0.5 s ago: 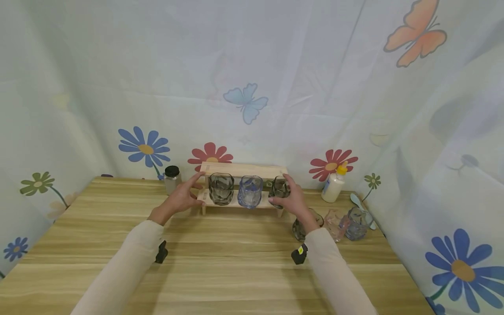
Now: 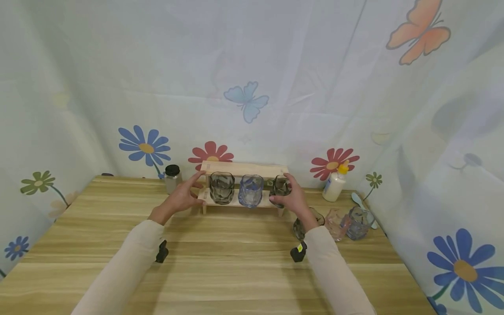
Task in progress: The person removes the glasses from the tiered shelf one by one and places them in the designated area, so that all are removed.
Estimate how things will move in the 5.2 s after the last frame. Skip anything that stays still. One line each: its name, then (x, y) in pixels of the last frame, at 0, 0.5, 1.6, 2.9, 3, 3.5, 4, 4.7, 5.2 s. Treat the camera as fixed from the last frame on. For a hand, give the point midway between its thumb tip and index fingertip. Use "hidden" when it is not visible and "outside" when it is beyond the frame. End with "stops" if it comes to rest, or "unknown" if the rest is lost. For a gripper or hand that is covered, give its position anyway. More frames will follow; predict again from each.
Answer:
smoky green glass tumbler: (281, 191) (282, 190) (295, 192) (315, 239) (314, 242) (311, 249) stops
right hand: (272, 183) (273, 184) (284, 185) (303, 232) (303, 235) (300, 243) stops

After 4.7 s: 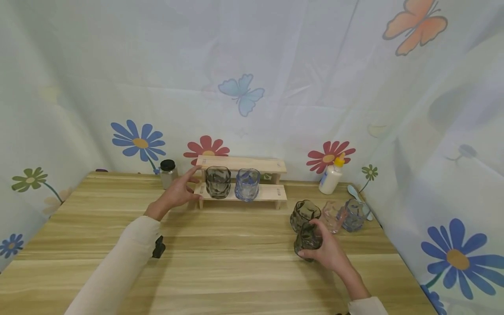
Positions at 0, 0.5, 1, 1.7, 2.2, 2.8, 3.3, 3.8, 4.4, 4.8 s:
right hand: (298, 235) (298, 234) (302, 231) (279, 196) (256, 185) (242, 180) (238, 178) (237, 179) (237, 180) (241, 179)

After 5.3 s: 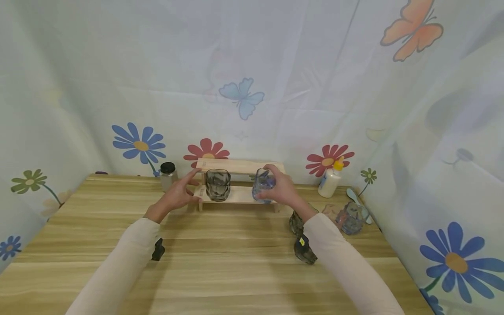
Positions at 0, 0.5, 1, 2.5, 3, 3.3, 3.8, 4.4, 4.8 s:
blue glass tumbler: (264, 186) (283, 189) (300, 198) (341, 223) (344, 237) (341, 241) stops
right hand: (255, 180) (273, 184) (290, 192) (331, 216) (334, 230) (332, 236) (328, 238) (328, 237) (330, 230)

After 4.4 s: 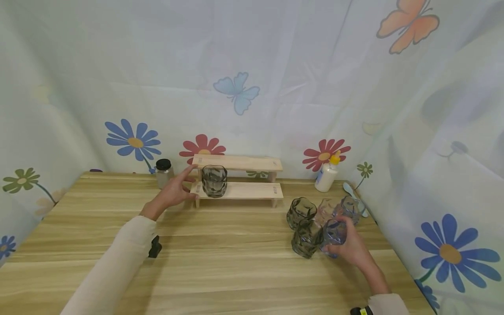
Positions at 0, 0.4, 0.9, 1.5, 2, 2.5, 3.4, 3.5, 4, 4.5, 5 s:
smoky gray glass tumbler: (214, 181) (214, 181) (214, 181) (214, 181) (214, 181) (214, 181) (214, 181) (214, 181) (213, 181) (218, 180) (233, 178)
right hand: (324, 231) (326, 224) (306, 203) (261, 188) (238, 182) (221, 178) (207, 175) (206, 176) (204, 176) (209, 176) (223, 173)

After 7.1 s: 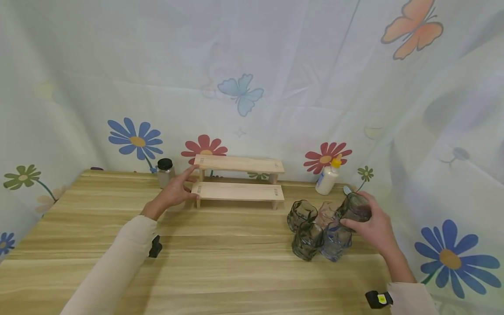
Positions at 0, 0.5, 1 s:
smoky gray glass tumbler: (352, 212) (370, 226) (365, 237)
right hand: (342, 203) (358, 218) (354, 230)

